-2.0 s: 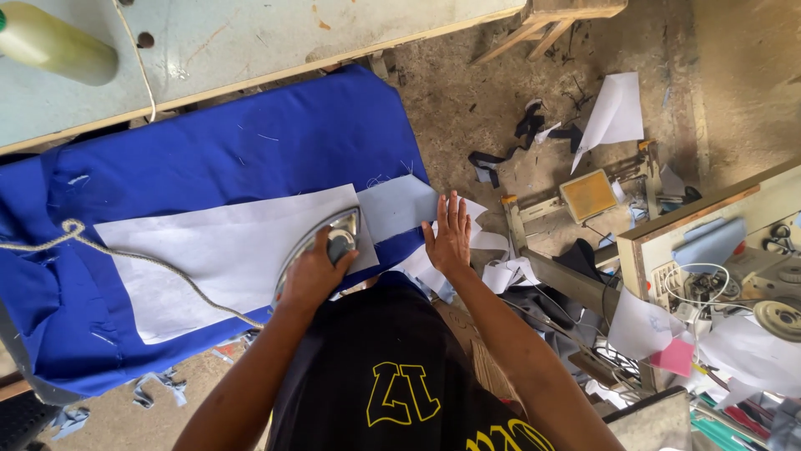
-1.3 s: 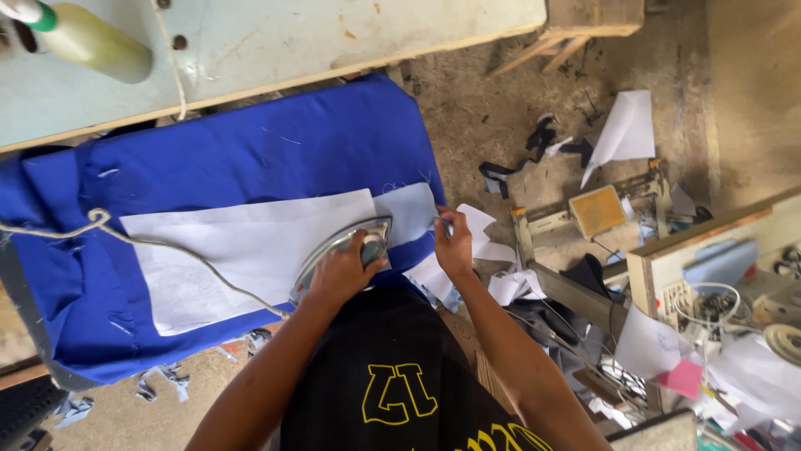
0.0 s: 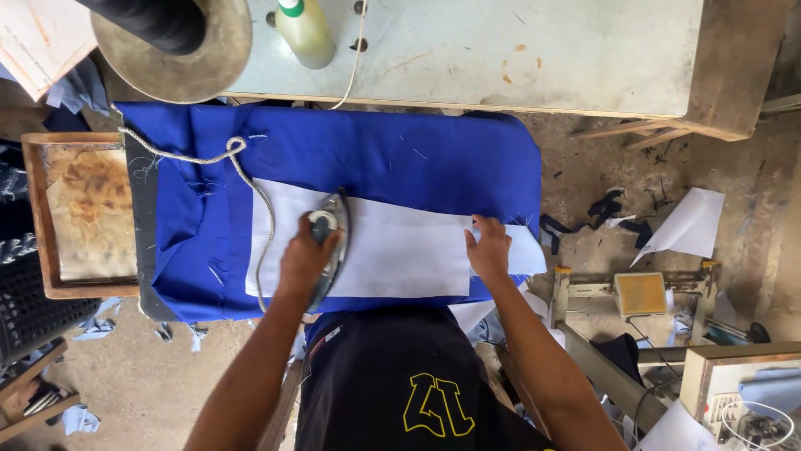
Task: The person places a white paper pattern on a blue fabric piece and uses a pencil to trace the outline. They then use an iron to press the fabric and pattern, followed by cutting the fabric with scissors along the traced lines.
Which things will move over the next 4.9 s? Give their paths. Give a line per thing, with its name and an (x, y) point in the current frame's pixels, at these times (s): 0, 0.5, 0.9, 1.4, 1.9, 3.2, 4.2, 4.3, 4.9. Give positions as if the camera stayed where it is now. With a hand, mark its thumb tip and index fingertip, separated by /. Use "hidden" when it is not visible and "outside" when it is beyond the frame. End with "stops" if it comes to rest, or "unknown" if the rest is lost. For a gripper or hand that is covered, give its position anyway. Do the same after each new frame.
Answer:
silver clothes iron with dark handle: (324, 248) (253, 214) (265, 222) (322, 228) (369, 246) (405, 265) (347, 250) (361, 247) (458, 258)
light blue fabric piece: (516, 249) (507, 247) (508, 248) (511, 246) (499, 268) (498, 257) (501, 258) (503, 256) (514, 255)
left hand: (338, 229)/(311, 217) (265, 188)/(235, 181) (278, 201)/(252, 192) (342, 214)/(313, 200) (388, 241)/(362, 220) (440, 275)/(423, 246) (366, 242)/(340, 222) (387, 250)/(362, 227) (493, 270)/(475, 242)
right hand: (468, 230)/(472, 217) (474, 227)/(477, 216) (477, 221)/(479, 219) (463, 233)/(477, 217) (465, 238)/(476, 231) (486, 242)/(498, 229) (469, 240)/(477, 239) (471, 242)/(479, 239) (523, 247)/(522, 230)

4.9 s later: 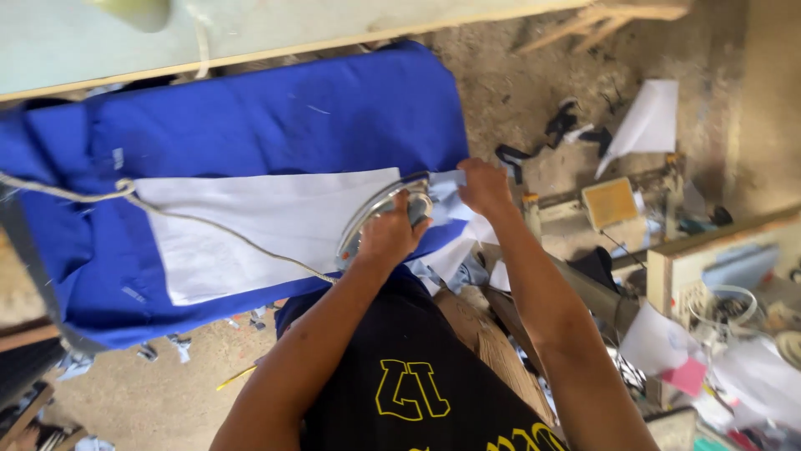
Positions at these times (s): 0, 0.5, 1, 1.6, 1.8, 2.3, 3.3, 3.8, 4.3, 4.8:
silver clothes iron with dark handle: (387, 215) (239, 238) (157, 230) (259, 236) (301, 227) (266, 243) (257, 233) (379, 211) (249, 253) (198, 234)
left hand: (426, 220)/(403, 194) (251, 218)/(217, 212) (156, 197)/(126, 200) (278, 219)/(246, 204) (342, 221)/(313, 199) (308, 226)/(283, 207) (288, 227)/(259, 208) (421, 213)/(398, 187) (273, 242)/(248, 225) (211, 209)/(184, 202)
right hand: (463, 186)/(459, 169) (409, 186)/(413, 171) (414, 186)/(416, 181) (405, 191)/(411, 180) (407, 190)/(414, 180) (401, 185)/(415, 178) (414, 189)/(424, 177) (462, 173)/(462, 157) (403, 182)/(411, 169) (408, 186)/(417, 174)

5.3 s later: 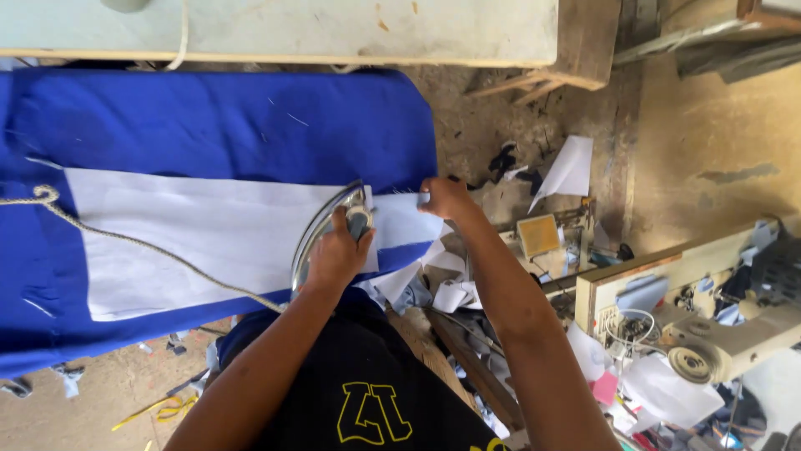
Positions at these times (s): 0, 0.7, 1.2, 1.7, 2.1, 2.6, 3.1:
silver clothes iron with dark handle: (335, 236) (306, 247) (130, 250) (32, 269) outside outside outside
white pattern sheet: (219, 239) (219, 239) (219, 239) (215, 249) (171, 262) outside hidden
light blue fabric piece: (405, 219) (403, 227) (408, 215) (423, 203) (401, 230) (329, 239) hidden
left hand: (370, 229)/(341, 209) (331, 227)/(297, 214) (128, 212)/(87, 220) (32, 225)/(0, 229) outside outside outside
right hand: (418, 207)/(420, 191) (387, 203)/(396, 196) (363, 205)/(373, 199) (381, 212)/(396, 207) (378, 230)/(397, 224) (434, 211)/(448, 188) unknown

